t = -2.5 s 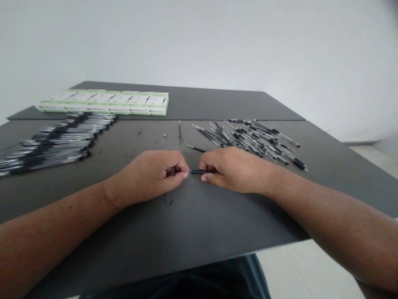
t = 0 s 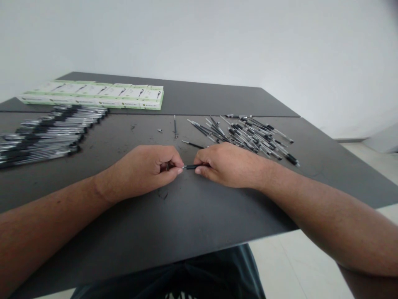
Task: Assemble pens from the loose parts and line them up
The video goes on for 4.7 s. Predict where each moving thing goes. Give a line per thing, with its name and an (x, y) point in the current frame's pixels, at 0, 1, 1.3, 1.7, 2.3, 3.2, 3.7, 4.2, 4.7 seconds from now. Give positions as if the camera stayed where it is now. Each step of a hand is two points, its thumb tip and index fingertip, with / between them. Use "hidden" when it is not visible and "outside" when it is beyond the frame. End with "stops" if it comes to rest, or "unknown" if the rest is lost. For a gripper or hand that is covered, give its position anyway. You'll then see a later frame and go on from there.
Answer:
clear pen with black grip: (193, 167) (195, 169) (194, 169) (221, 129) (244, 127) (240, 126) (213, 152) (203, 158) (202, 158)
left hand: (176, 170)/(177, 171) (177, 170)/(177, 171) (177, 171)/(177, 171) (176, 160)/(179, 147) (175, 162)/(178, 154) (176, 165)/(178, 160) (180, 169)/(185, 162) (183, 171)/(183, 169) (181, 164)/(181, 162)
right hand: (198, 171)/(196, 171) (197, 174)/(193, 171) (197, 174)/(192, 173) (221, 135)/(218, 135) (242, 138)/(242, 139) (239, 137)/(241, 137) (208, 159)/(205, 156) (197, 169)/(196, 165) (194, 168)/(194, 162)

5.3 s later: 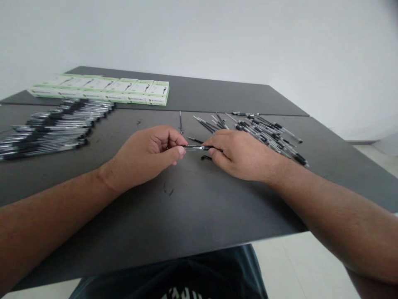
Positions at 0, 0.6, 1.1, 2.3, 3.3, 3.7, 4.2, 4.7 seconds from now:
clear pen with black grip: (210, 148) (207, 150) (207, 152) (206, 154) (201, 144) stops
clear pen cap with black clip: (190, 148) (192, 150) (190, 152) (191, 153) (172, 143) (173, 143) stops
left hand: (183, 151)/(183, 147) (188, 154)/(186, 150) (187, 157)/(182, 158) (188, 158)/(188, 155) (180, 146)/(181, 143) (180, 147)/(182, 143) stops
right hand: (210, 151)/(205, 155) (205, 153)/(199, 152) (208, 153)/(203, 155) (207, 156)/(202, 159) (210, 150)/(206, 146) stops

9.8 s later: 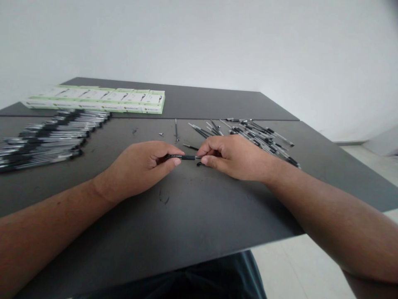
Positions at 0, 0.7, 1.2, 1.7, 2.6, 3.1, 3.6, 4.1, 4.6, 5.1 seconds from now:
clear pen with black grip: (198, 158) (198, 157) (197, 157) (195, 161) (66, 180) (43, 168) (47, 167) hidden hidden hidden
clear pen cap with black clip: (174, 156) (173, 156) (173, 156) (171, 161) (23, 185) hidden hidden hidden hidden hidden
left hand: (179, 160)/(183, 155) (178, 160)/(182, 155) (178, 161)/(183, 156) (180, 164)/(185, 158) (35, 187)/(42, 182) (1, 177)/(7, 175) (32, 172)/(31, 169) (156, 156)/(154, 155) (178, 166)/(178, 164) (179, 169)/(179, 168)
right hand: (203, 161)/(199, 160) (204, 161)/(198, 158) (203, 162)/(198, 159) (202, 165)/(198, 163) (205, 157)/(202, 154) (207, 155)/(204, 152) (209, 152)/(204, 149) (252, 124)/(249, 127) (246, 137)/(245, 139) (241, 142)/(241, 143)

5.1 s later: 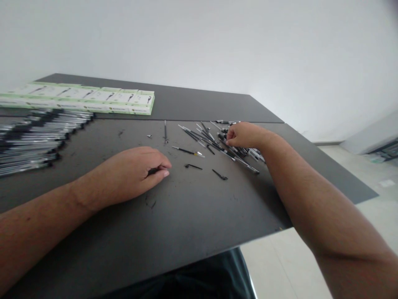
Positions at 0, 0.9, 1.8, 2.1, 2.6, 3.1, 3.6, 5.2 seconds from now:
empty pen barrel with black grip: hidden hidden hidden (223, 127) (222, 133) (221, 137) (214, 132) (204, 134)
left hand: (166, 172)/(168, 171) (167, 173)/(168, 172) (167, 173)/(168, 174) (167, 174)/(168, 174) (167, 174)/(168, 174) (167, 175)/(168, 175) (167, 171)/(171, 163) unknown
right hand: (230, 143)/(230, 144) (229, 140)/(230, 142) (230, 135)/(227, 135) (229, 137)/(224, 137) (228, 144)/(226, 145) (226, 146)/(229, 149) (217, 144)/(218, 146) (206, 138)/(207, 142)

